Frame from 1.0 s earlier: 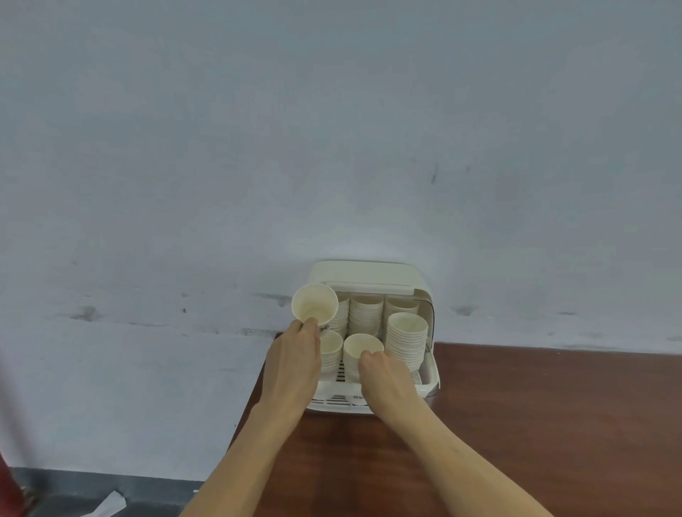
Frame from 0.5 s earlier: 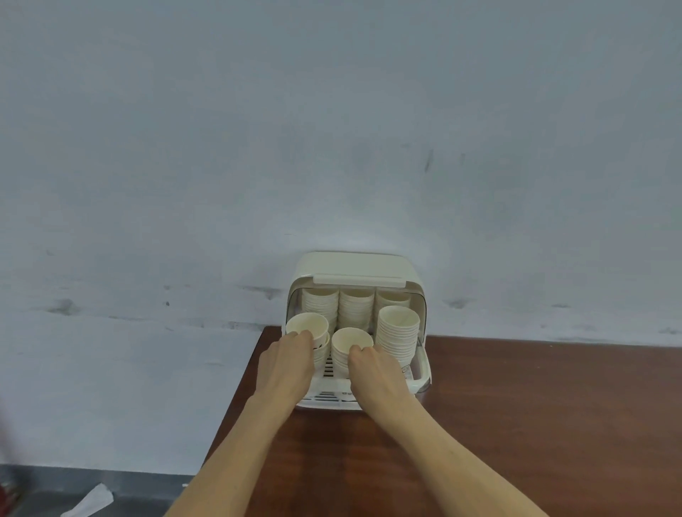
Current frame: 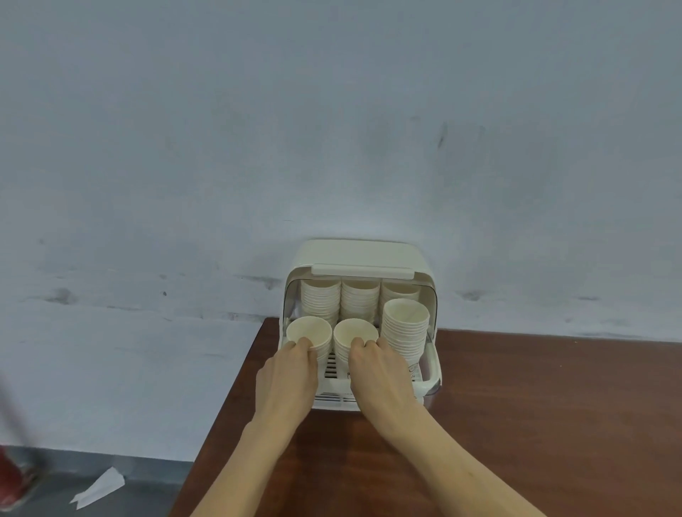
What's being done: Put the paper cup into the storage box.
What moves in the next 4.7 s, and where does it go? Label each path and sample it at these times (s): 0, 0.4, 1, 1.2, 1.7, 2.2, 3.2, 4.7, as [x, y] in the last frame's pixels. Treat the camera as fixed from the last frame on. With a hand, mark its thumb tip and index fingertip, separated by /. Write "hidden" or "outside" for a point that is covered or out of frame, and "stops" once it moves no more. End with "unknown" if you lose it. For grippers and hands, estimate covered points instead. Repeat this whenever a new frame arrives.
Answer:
tall stack of paper cups: [404, 332] [404, 332] [399, 339] [393, 339] [391, 338] [394, 338] stops
clear storage box lid with white handle: [362, 275] [362, 275] [362, 275] [362, 275] [362, 275] [362, 275] [362, 273] [360, 312]
left hand: [313, 343]/[310, 352] [309, 345]/[313, 345] [307, 344]/[308, 321] [311, 348]/[310, 329] [316, 351]/[313, 334] [316, 346]/[314, 336] [323, 261]/[326, 258] [317, 343]/[320, 342]
right hand: [367, 362]/[358, 350] [364, 353]/[355, 340] [423, 338]/[415, 324] [413, 337]/[411, 332] [415, 338]/[408, 328] [421, 342]/[412, 321] [417, 273]/[411, 278] [422, 351]/[413, 345]

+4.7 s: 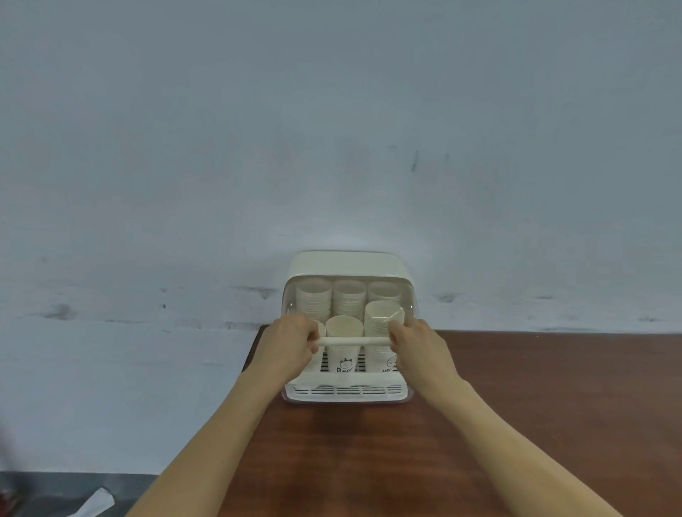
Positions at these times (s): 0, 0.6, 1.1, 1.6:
left hand: [314, 341]/[317, 340] [313, 362]/[315, 360] [309, 386]/[313, 376] [298, 396]/[310, 380]
right hand: [404, 344]/[396, 339] [405, 394]/[399, 379] [412, 395]/[397, 373] [415, 401]/[400, 382]

